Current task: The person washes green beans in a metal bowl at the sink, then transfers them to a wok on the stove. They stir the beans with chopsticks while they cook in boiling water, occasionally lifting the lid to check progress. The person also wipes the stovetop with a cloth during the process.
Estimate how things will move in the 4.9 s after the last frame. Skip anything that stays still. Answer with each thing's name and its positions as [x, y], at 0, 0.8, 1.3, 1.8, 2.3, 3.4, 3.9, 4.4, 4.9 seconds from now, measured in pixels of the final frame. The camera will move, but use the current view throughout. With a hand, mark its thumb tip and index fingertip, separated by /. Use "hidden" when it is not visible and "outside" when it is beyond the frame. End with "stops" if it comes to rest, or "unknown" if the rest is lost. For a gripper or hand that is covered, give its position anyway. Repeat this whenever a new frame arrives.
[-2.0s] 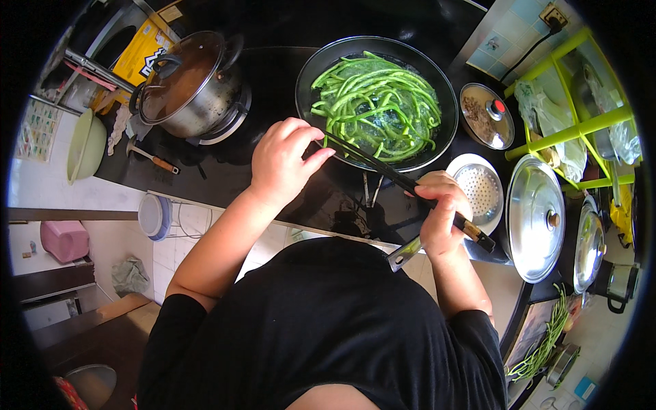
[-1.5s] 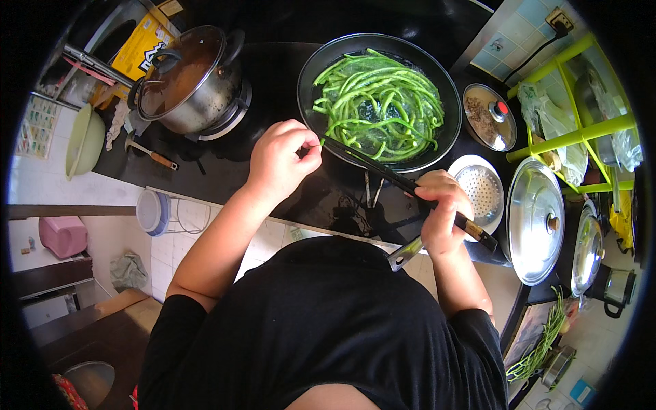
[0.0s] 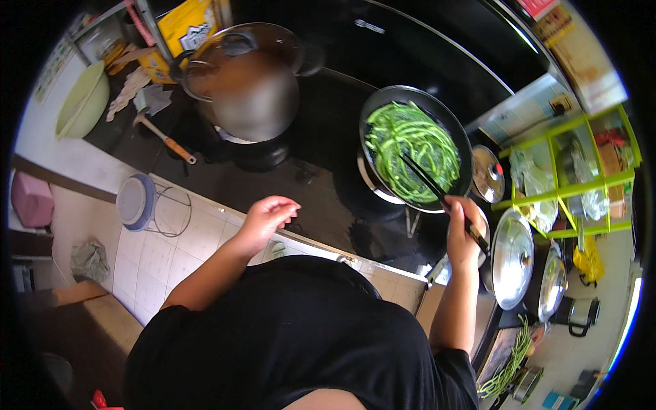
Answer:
pair of black chopsticks: [445, 200] [423, 281] [466, 393] outside outside outside outside outside [505, 377]
clear plastic bag: hidden hidden hidden hidden hidden [525, 296] [529, 319] [533, 334] [508, 361]
left hand: [293, 206]/[296, 206] [289, 221]/[293, 219] [402, 314]/[403, 311] [458, 356]/[457, 355] [502, 335]/[501, 334] [516, 303]/[515, 301] [516, 330]/[516, 328] [514, 354]/[515, 352] [478, 388]/[477, 386]
right hand: [459, 205]/[453, 201] [404, 304]/[415, 297] [451, 400]/[457, 399] outside outside outside outside outside [503, 376]/[509, 375]

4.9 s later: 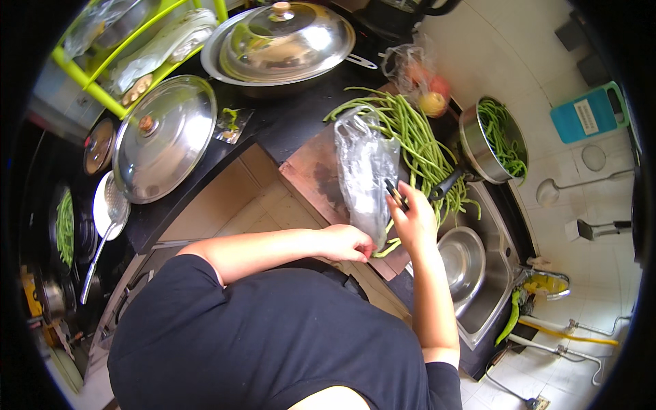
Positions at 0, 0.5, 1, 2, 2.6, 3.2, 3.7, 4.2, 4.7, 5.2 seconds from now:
pair of black chopsticks: [397, 198] [387, 211] [453, 222] [435, 247] [432, 251] [431, 258] [435, 258] [438, 264] [474, 287] [428, 246]
clear plastic bag: [366, 174] [358, 193] [370, 202] [376, 181] [378, 187] [381, 194] [374, 177] [341, 121] [339, 119] [334, 127]
small yellow and red seasoning packet: [232, 124] [232, 124] [232, 124] [232, 124] [261, 129] [388, 160] [379, 181] [341, 120] stops
left hand: [363, 259]/[361, 256] [335, 165]/[336, 163] [341, 180]/[339, 175] [271, 129]/[271, 121] [249, 136]/[248, 131] [366, 162]/[374, 151] [361, 182]/[368, 120] [337, 121]/[330, 118] [342, 141]/[343, 141] [259, 272]/[263, 268]
right hand: [388, 203]/[404, 185] [385, 216]/[384, 204] [439, 217]/[440, 211] [443, 210]/[442, 211] [437, 221]/[437, 221] [434, 231]/[433, 228] [437, 231]/[437, 222] [437, 240]/[436, 233] [482, 269]/[471, 265] [479, 241]/[465, 243]

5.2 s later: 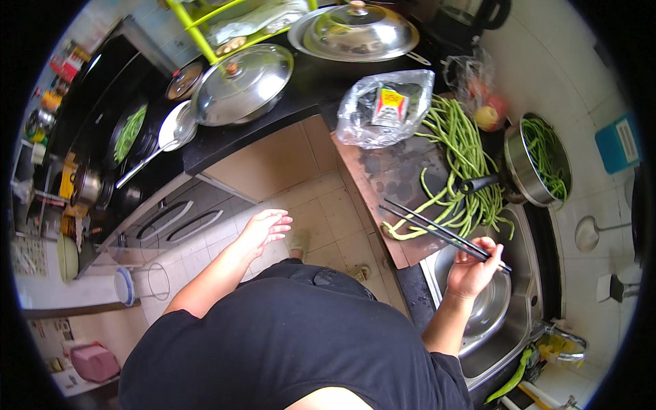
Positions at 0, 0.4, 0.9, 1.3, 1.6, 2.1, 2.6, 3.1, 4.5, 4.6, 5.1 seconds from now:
pair of black chopsticks: [447, 236] [348, 220] [158, 199] [138, 162] [124, 136] [131, 129] [142, 93] [160, 78] [129, 102] [121, 107] [98, 140]
bunch of bright green cooked long beans: [129, 133] [129, 133] [129, 133] [129, 133] [129, 133] [132, 137] [134, 136] [154, 132] [135, 140] [129, 143] [106, 158]
left hand: [281, 213]/[286, 214] [234, 237]/[243, 234] [152, 274]/[157, 269] [154, 298]/[158, 294] [133, 288]/[139, 284] [119, 238]/[123, 235] [118, 230]/[123, 226] [113, 235]/[117, 233] stops
right hand: [502, 247]/[485, 242] [398, 227]/[368, 225] [170, 201]/[165, 199] [139, 156]/[143, 152] [124, 129]/[128, 128] [129, 121]/[132, 123] [137, 82]/[143, 84] [156, 69]/[159, 75] [124, 87]/[128, 95] [115, 94]/[120, 101] [91, 128]/[98, 132]

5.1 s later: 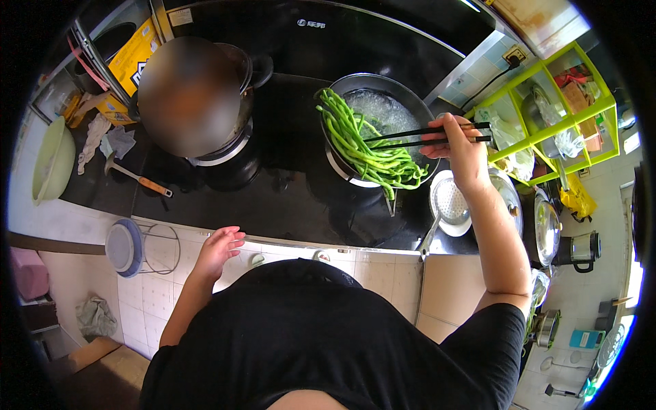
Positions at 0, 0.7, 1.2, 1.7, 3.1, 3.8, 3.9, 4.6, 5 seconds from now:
pair of black chopsticks: [427, 136] [399, 143] [389, 162] [443, 116] [426, 89] [467, 128] [457, 139] [420, 179] [436, 161]
bunch of bright green cooked long beans: [367, 147] [365, 140] [369, 124] [378, 132] [379, 132] [384, 134] [383, 135] [380, 134] [391, 128]
left hand: [231, 233]/[238, 229] [229, 228]/[236, 224] [232, 233]/[239, 229] [245, 232]/[252, 229] [243, 247]/[249, 243] [245, 244]/[251, 241] [246, 242]/[252, 239] [243, 234]/[250, 231] [239, 237]/[245, 235]
right hand: [449, 113]/[433, 123] [398, 135]/[394, 138] [388, 165]/[388, 163] [442, 103]/[432, 101] [426, 77]/[416, 78] [474, 117]/[466, 119] [474, 126]/[464, 129] [411, 179]/[409, 173] [429, 158]/[427, 153]

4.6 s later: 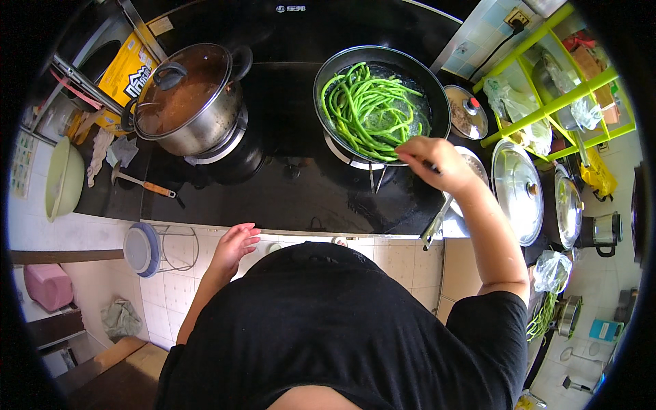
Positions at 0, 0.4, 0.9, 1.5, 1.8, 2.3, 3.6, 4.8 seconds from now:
pair of black chopsticks: [418, 158] [437, 136] [461, 125] [444, 92] [400, 93] [425, 98] [453, 145] [379, 179]
bunch of bright green cooked long beans: [369, 112] [385, 106] [382, 108] [379, 107] [369, 111] [374, 111] [375, 110] [378, 107]
right hand: [408, 158]/[405, 152] [429, 134]/[427, 128] [465, 107]/[458, 116] [434, 78]/[430, 79] [402, 83]/[396, 88] [437, 87]/[429, 91] [461, 138]/[458, 142] [389, 197]/[391, 190]

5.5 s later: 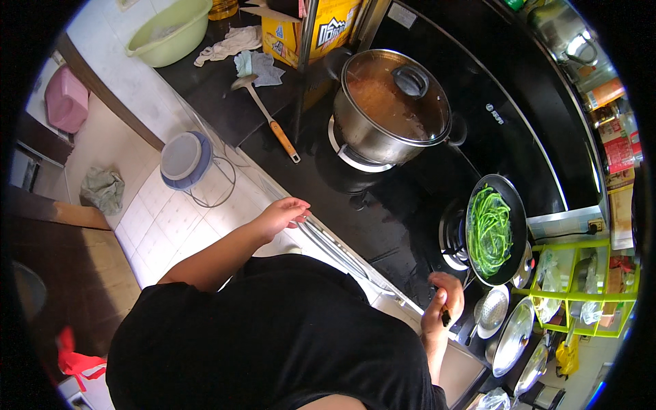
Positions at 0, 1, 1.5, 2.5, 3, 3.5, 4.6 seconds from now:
pair of black chopsticks: [443, 305] [361, 235] [330, 221] outside outside outside [515, 280]
gray and light blue cloth: [259, 68] [266, 72] [248, 39] [378, 276] [444, 285] [437, 287] [431, 276]
left hand: [303, 206]/[309, 208] [257, 63]/[251, 68] [238, 31]/[238, 31] [377, 256]/[386, 265] [453, 266]/[458, 276] [449, 274]/[453, 281] [441, 270]/[442, 271]
right hand: [440, 289]/[436, 282] [356, 221]/[359, 222] [328, 208]/[330, 209] [353, 402]/[353, 405] outside outside [520, 282]/[518, 280]

